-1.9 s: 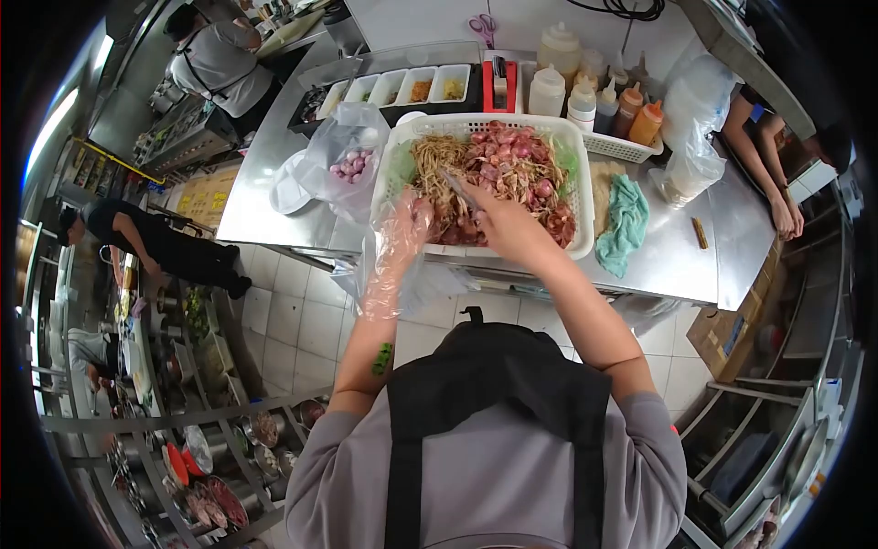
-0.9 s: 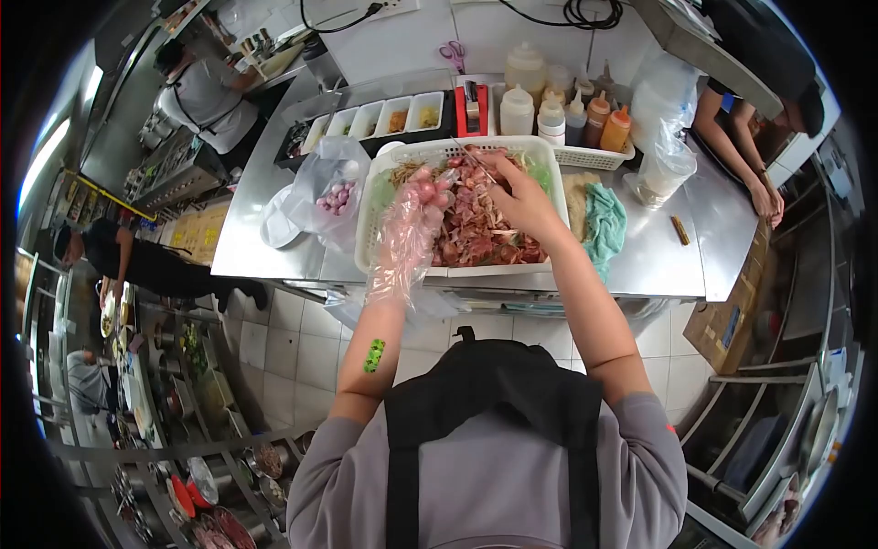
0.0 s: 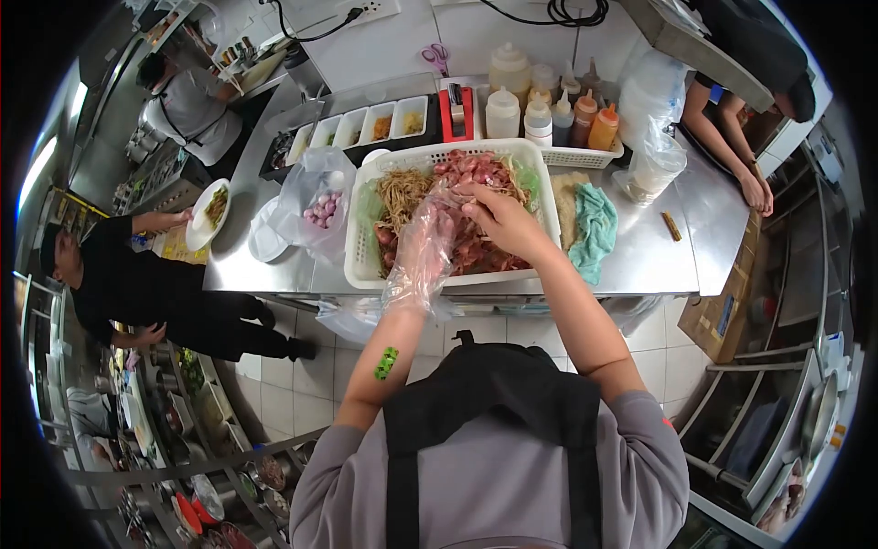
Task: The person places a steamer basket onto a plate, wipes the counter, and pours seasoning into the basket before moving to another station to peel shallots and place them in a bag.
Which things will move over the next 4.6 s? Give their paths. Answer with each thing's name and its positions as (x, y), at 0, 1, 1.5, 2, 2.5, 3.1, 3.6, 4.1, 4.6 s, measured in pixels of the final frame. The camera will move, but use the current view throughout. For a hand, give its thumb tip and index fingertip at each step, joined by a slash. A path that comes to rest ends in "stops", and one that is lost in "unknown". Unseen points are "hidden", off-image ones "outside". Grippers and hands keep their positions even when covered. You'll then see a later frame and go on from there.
small paring knife: (461, 195) (459, 200) (470, 189) (454, 199) (465, 196) (453, 202) (448, 209) (450, 210) (459, 203)
left hand: (429, 205)/(435, 193) (455, 217)/(454, 205) (451, 208)/(455, 190) (446, 210)/(439, 188) (449, 210)/(446, 196) (442, 211)/(437, 196) (443, 216)/(435, 200) (447, 217)/(437, 203) (454, 215)/(447, 191)
right hand: (464, 211)/(457, 192) (464, 214)/(460, 197) (476, 196)/(476, 178) (464, 218)/(455, 196) (471, 206)/(463, 194) (467, 215)/(452, 189) (463, 230)/(445, 205) (459, 224)/(446, 207) (467, 213)/(457, 199)

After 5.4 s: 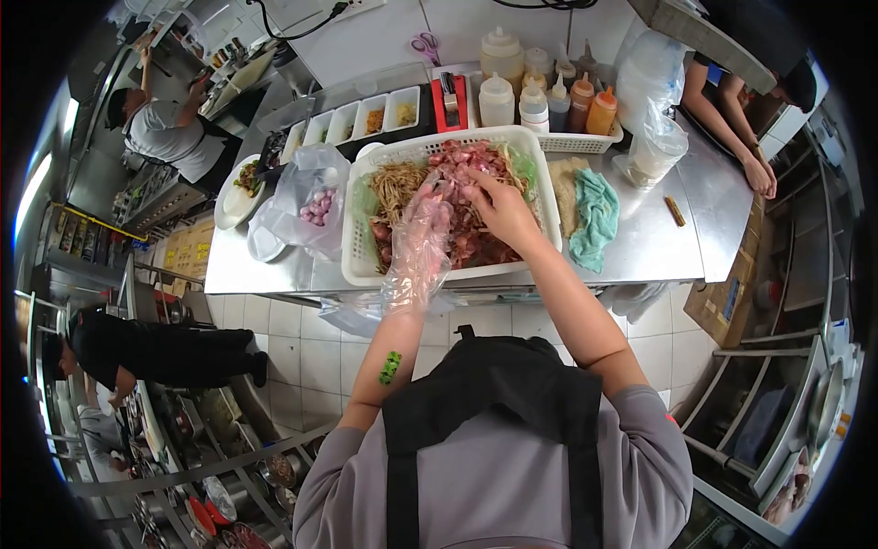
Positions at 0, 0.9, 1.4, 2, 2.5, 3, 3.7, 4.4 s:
small paring knife: (464, 181) (452, 195) (458, 194) (458, 186) (456, 179) (456, 189) (477, 165) (438, 198)
left hand: (426, 202)/(428, 187) (435, 204)/(446, 190) (445, 206)/(447, 191) (444, 197)/(457, 194) (456, 201)/(463, 195) (457, 204)/(454, 186) (423, 200)/(429, 184) (421, 202)/(429, 186)
right hand: (466, 192)/(464, 170) (459, 210)/(450, 189) (461, 213)/(454, 198) (460, 202)/(459, 184) (471, 189)/(463, 195) (461, 198)/(463, 202) (480, 174)/(476, 157) (447, 215)/(434, 193)

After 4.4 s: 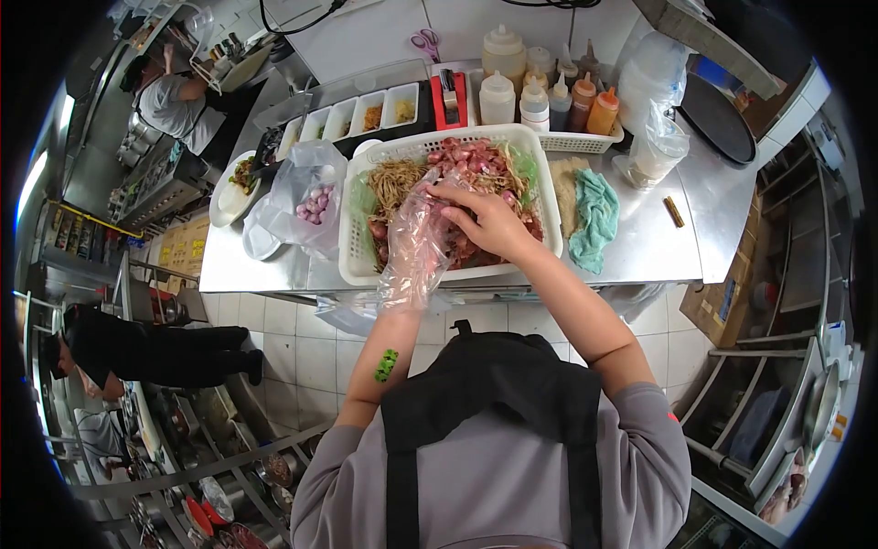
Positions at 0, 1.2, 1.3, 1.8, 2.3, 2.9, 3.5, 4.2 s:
small paring knife: (439, 198) (453, 189) (452, 188) (450, 189) (460, 185) (442, 201) (455, 190) (447, 194)
left hand: (421, 201)/(429, 185) (441, 199)/(442, 190) (438, 198)/(439, 190) (434, 198)/(429, 186) (429, 198)/(425, 185) (420, 206)/(423, 189) (427, 201)/(432, 184) (430, 206)/(436, 191)
right hand: (448, 215)/(435, 193) (462, 197)/(453, 185) (462, 197)/(453, 183) (461, 198)/(453, 183) (465, 196)/(462, 183) (451, 219)/(439, 197) (460, 202)/(447, 186) (455, 208)/(445, 192)

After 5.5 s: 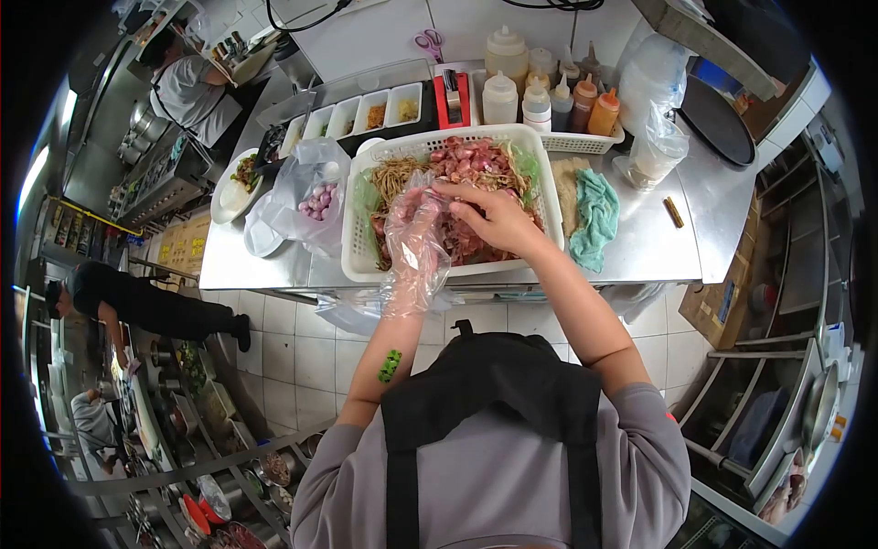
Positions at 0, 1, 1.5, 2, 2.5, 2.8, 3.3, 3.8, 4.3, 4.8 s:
small paring knife: (439, 194) (443, 194) (443, 195) (467, 177) (441, 198) (441, 200) (454, 181) (458, 184) (453, 190) (446, 194)
right hand: (453, 210)/(438, 190) (450, 207)/(440, 187) (453, 208)/(441, 195) (470, 188)/(465, 171) (451, 221)/(436, 191) (451, 212)/(439, 195) (462, 192)/(452, 179) (467, 194)/(457, 179) (457, 210)/(448, 181) (453, 204)/(442, 189)

